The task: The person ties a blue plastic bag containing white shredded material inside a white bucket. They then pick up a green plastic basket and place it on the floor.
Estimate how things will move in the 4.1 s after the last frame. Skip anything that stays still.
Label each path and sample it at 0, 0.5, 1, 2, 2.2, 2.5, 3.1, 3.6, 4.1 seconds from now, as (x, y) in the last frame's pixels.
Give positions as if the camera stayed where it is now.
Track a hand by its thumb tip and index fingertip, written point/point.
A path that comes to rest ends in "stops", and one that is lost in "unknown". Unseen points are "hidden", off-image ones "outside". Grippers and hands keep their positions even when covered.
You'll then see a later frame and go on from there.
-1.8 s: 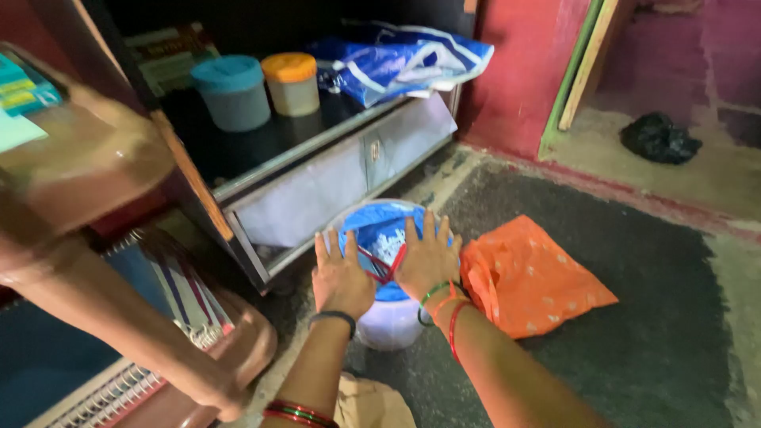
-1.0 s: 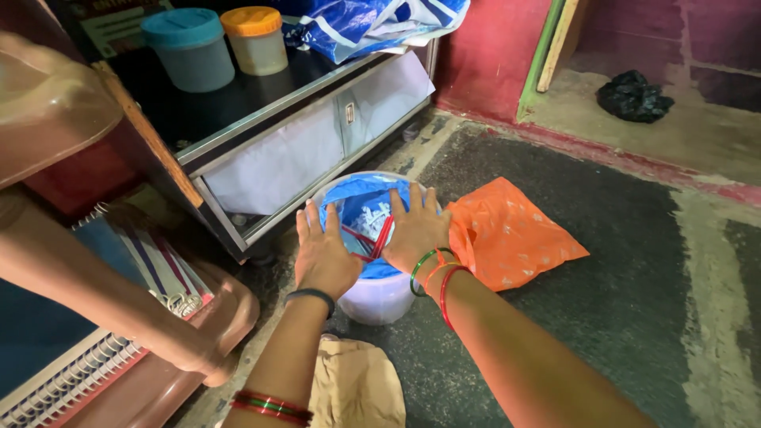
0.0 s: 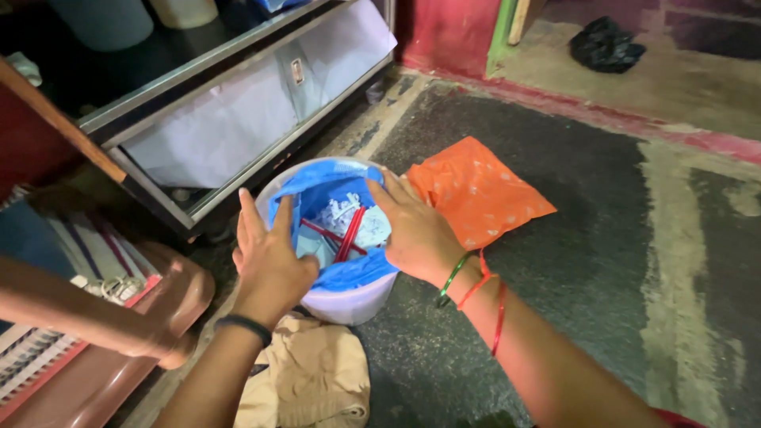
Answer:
translucent white bucket: (340, 256) (339, 259) (335, 279) (353, 266) (362, 266) (345, 267) (381, 281) (379, 278) (373, 262)
blue plastic bag: (337, 226) (339, 247) (337, 272) (370, 253) (382, 254) (349, 259) (388, 274) (389, 266) (376, 257)
white shredded paper: (344, 215) (344, 215) (344, 215) (330, 242) (327, 247) (323, 255) (392, 246) (360, 278) (356, 252)
left hand: (310, 261)/(286, 196) (290, 257)/(288, 173) (284, 283)/(298, 226) (303, 272)/(302, 223) (305, 263)/(303, 217) (288, 276)/(275, 220) (329, 290)/(312, 250) (332, 279)/(316, 252) (325, 276)/(298, 219)
right hand: (396, 234)/(371, 177) (385, 278)/(368, 198) (390, 319)/(372, 216) (356, 246)/(353, 246) (352, 247)/(353, 242) (375, 280)/(359, 271) (449, 233)/(444, 226) (420, 301)/(393, 277) (416, 289)/(402, 277)

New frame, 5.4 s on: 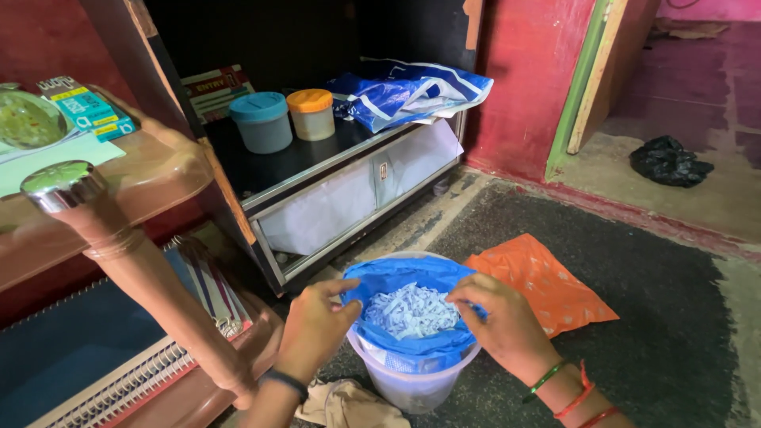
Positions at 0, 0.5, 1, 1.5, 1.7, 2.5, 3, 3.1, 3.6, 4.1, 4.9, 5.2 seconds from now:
translucent white bucket: (414, 345) (417, 347) (424, 343) (427, 345) (428, 346) (429, 341) (425, 335) (424, 333) (406, 329) stops
blue plastic bag: (411, 315) (415, 306) (427, 299) (424, 304) (425, 305) (425, 298) (438, 302) (438, 303) (418, 294) (429, 296) (414, 319) (416, 325)
left hand: (356, 307)/(352, 285) (408, 362)/(336, 270) (385, 318)/(371, 311) (416, 358)/(335, 269) (425, 350)/(347, 283) (388, 321)/(349, 279) (405, 320)/(364, 276) (413, 319)/(366, 279) (397, 305)/(335, 276) (416, 302)/(417, 275) (391, 293)/(393, 274) (390, 296)/(390, 269)
right hand: (457, 308)/(454, 302) (474, 286)/(479, 266) (501, 294)/(482, 265) (490, 284)/(494, 279) (482, 284)/(482, 278) (457, 323)/(459, 315) (423, 341)/(410, 305) (423, 329)/(417, 295) (412, 330)/(400, 302) (421, 320)/(419, 292) (414, 333)/(419, 294) (418, 303)/(418, 275)

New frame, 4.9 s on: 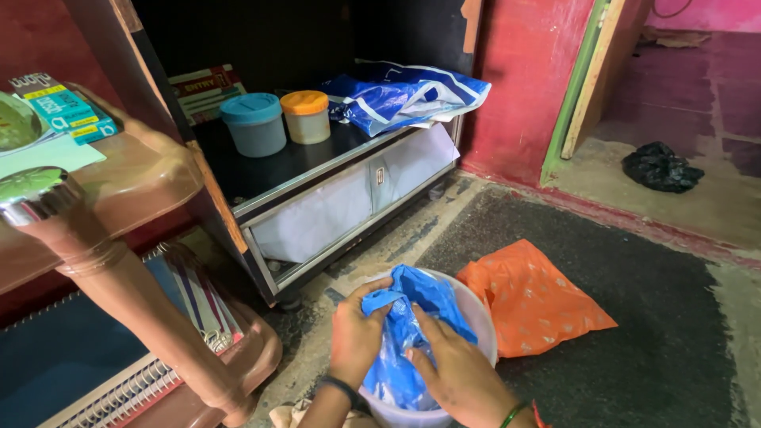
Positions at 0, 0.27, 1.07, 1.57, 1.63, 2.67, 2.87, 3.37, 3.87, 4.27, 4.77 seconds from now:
blue plastic bag: (414, 333) (417, 340) (418, 349) (415, 347) stops
left hand: (390, 305)/(392, 285) (389, 309)/(390, 280) (410, 321)/(394, 279) (389, 298)/(394, 297) (385, 298)/(390, 286) (383, 299)/(392, 299) (383, 299)/(392, 299) (402, 321)/(413, 326) (385, 305)/(385, 290) (379, 302)/(378, 287) (383, 305)/(384, 292)
right hand: (415, 349)/(419, 307) (420, 318)/(420, 288) (428, 316)/(432, 308) (419, 320)/(429, 295) (421, 317)/(432, 298) (414, 339)/(419, 332) (419, 335)/(423, 329) (423, 348)/(419, 323) (420, 332)/(431, 316) (418, 330)/(421, 311) (412, 345)/(430, 331)

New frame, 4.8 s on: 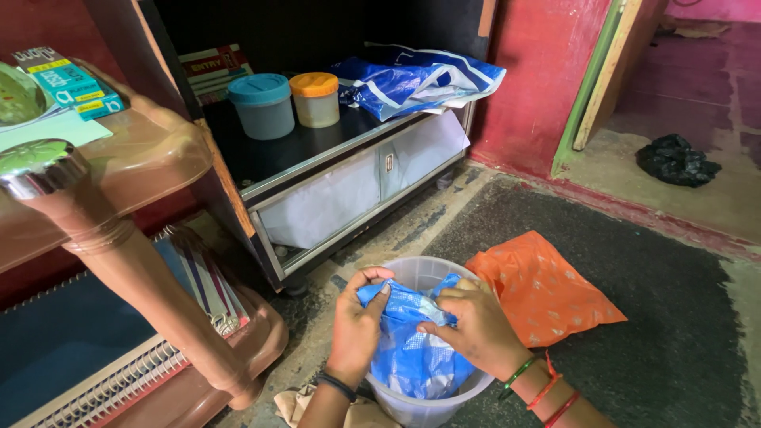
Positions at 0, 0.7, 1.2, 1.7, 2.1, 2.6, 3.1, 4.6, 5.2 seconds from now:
blue plastic bag: (419, 338) (425, 340) (429, 337) (428, 338) (431, 339) (428, 333) (428, 339) (441, 341) (429, 343)
left hand: (390, 290)/(392, 277) (422, 307)/(421, 289) (393, 315)/(412, 268) (404, 310)/(416, 297) (432, 315)/(421, 297) (412, 300)/(409, 282) (420, 309)/(418, 301) (418, 324)/(427, 308) (409, 307)/(409, 294)
right hand: (419, 332)/(439, 318) (422, 318)/(432, 304) (438, 303)/(443, 289) (430, 309)/(437, 304) (439, 305)/(439, 295) (437, 320)/(439, 311) (432, 316)/(435, 314) (455, 285)/(457, 282) (456, 297)/(446, 291)

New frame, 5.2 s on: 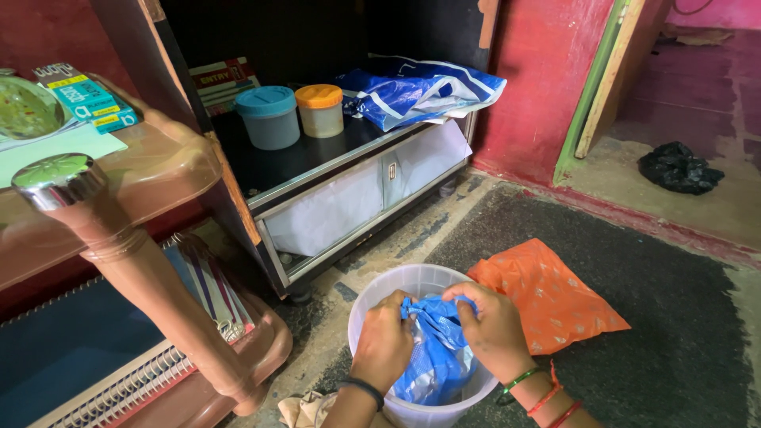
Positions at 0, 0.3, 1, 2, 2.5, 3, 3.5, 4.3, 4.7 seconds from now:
blue plastic bag: (433, 350) (432, 350) (431, 352) (426, 340) (421, 335) stops
left hand: (413, 314)/(413, 302) (411, 312)/(408, 300) (428, 314)/(420, 306) (422, 301)/(416, 290) (419, 299)/(410, 290) (433, 310)/(418, 283) (421, 303)/(416, 290) (411, 302)/(408, 292) (414, 305)/(412, 294)
right hand: (459, 304)/(449, 298) (429, 324)/(442, 301) (437, 315)/(441, 310) (436, 313)/(442, 303) (434, 303)/(439, 294) (435, 299)/(438, 291) (435, 300)/(437, 293) (458, 298)/(452, 271) (457, 284)/(449, 276)

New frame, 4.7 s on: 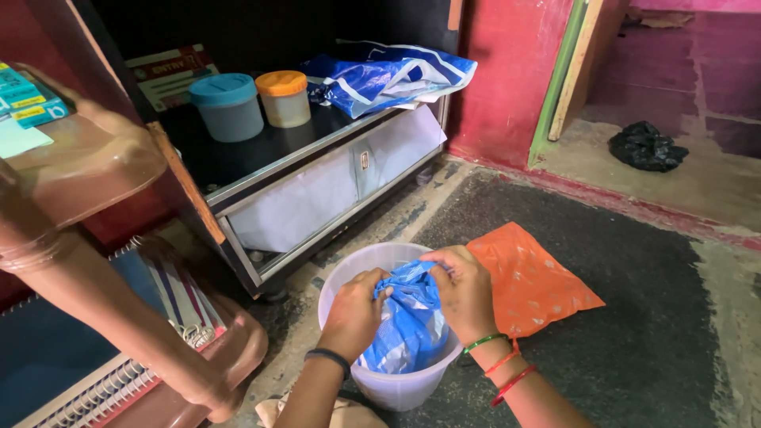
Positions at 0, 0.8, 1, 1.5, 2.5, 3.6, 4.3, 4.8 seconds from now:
left hand: (391, 292)/(388, 281) (389, 290)/(387, 281) (390, 290)/(387, 282) (367, 289)/(366, 280) (393, 291)/(390, 281) (392, 290)/(388, 280) (415, 312)/(394, 276) (398, 298)/(400, 281)
right hand: (432, 268)/(425, 260) (445, 263)/(449, 255) (446, 261)/(450, 257) (434, 287)/(426, 266) (420, 283)/(416, 266) (410, 298)/(414, 280) (415, 285)/(414, 280) (411, 291)/(411, 277)

